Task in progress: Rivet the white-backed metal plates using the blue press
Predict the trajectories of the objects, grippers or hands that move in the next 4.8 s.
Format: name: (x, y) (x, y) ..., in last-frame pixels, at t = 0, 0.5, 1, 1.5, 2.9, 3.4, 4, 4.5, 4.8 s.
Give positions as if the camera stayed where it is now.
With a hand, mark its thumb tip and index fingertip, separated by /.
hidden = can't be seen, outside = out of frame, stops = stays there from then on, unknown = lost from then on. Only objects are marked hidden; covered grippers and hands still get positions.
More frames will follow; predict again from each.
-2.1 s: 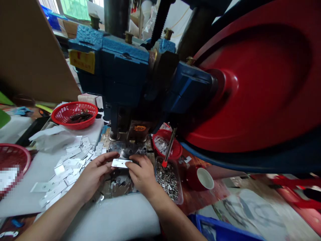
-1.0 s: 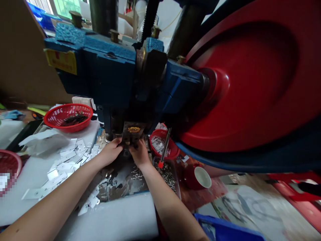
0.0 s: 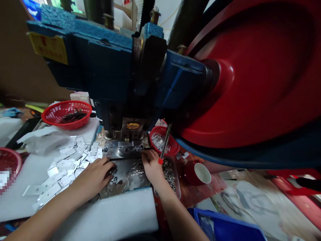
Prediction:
left hand: (111, 173)/(114, 169) (111, 174)/(114, 171) (112, 174)/(115, 170) (112, 174)/(114, 170) (110, 176)/(110, 178) (106, 171)/(113, 168) (111, 157)/(111, 156) (117, 144)/(116, 143) (122, 142)/(122, 141)

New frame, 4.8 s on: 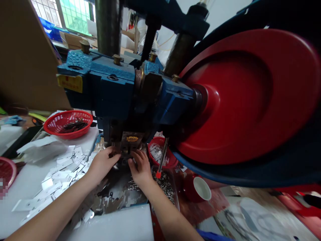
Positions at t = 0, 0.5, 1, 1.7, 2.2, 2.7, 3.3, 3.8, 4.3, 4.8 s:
left hand: (120, 153)/(120, 152) (119, 154)/(121, 150) (120, 153)/(124, 151) (120, 155)/(126, 150) (122, 155)/(128, 150) (121, 154)/(128, 149) (120, 154)/(127, 150) (119, 155)/(127, 149) (120, 155)/(127, 150) (120, 154)/(125, 151)

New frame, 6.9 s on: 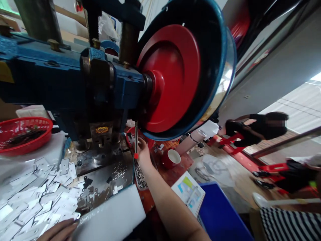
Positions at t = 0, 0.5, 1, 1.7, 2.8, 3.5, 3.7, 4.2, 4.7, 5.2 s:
right hand: (134, 143)/(132, 141) (113, 207)/(115, 209) (113, 215)/(113, 215) (113, 210)/(111, 213) (106, 185)/(100, 182) (120, 167)/(117, 168) (118, 166)/(116, 168) (105, 155)/(104, 157) (104, 164)/(101, 158) (86, 189)/(76, 187)

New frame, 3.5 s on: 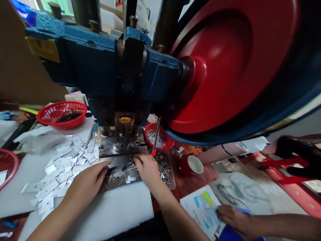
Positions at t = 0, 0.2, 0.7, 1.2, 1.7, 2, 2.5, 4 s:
white-backed metal plate: hidden hidden hidden hidden (98, 169) (103, 169) (114, 166) (119, 141)
left hand: (106, 170)/(111, 163) (106, 166)/(111, 163) (97, 165)/(99, 160) (89, 172)/(90, 170) (96, 190)/(99, 176) (95, 191)/(99, 178) (106, 166)/(108, 160) (108, 166)/(110, 164)
right hand: (135, 159)/(132, 159) (134, 157)/(131, 159) (124, 144)/(123, 146) (122, 152)/(120, 145) (105, 170)/(97, 165) (107, 171)/(106, 165) (119, 164)/(122, 166) (133, 153)/(129, 154)

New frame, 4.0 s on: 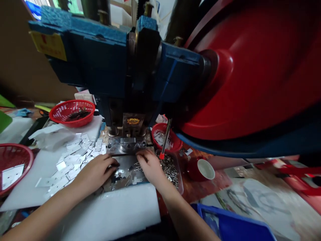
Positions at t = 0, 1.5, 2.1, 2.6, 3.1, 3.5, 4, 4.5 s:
left hand: (114, 166)/(117, 165) (116, 157)/(118, 158) (119, 138)/(121, 137) (119, 139)/(121, 138) (119, 139)/(120, 139) (120, 139)/(122, 138) (118, 139)/(119, 139) (124, 153)/(128, 153)
right hand: (139, 155)/(136, 156) (129, 142)/(128, 141) (127, 144)/(126, 143) (129, 142)/(127, 142) (129, 144)/(127, 142) (127, 144)/(126, 141) (131, 145)/(128, 142) (133, 145)/(130, 141)

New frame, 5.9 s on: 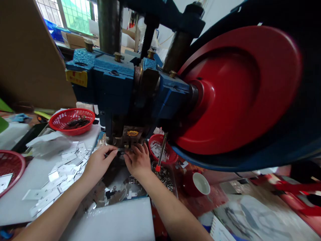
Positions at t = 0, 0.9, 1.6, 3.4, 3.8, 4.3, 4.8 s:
white-backed metal plate: (123, 151) (125, 150) (144, 154) hidden hidden hidden hidden
left hand: (117, 150)/(117, 150) (121, 147)/(122, 147) (114, 147)/(115, 145) (107, 196)/(106, 192) (106, 197)/(106, 191) (93, 173)/(96, 167) (93, 163)/(94, 162)
right hand: (124, 156)/(123, 151) (128, 155)/(126, 152) (146, 154)/(142, 150) unknown

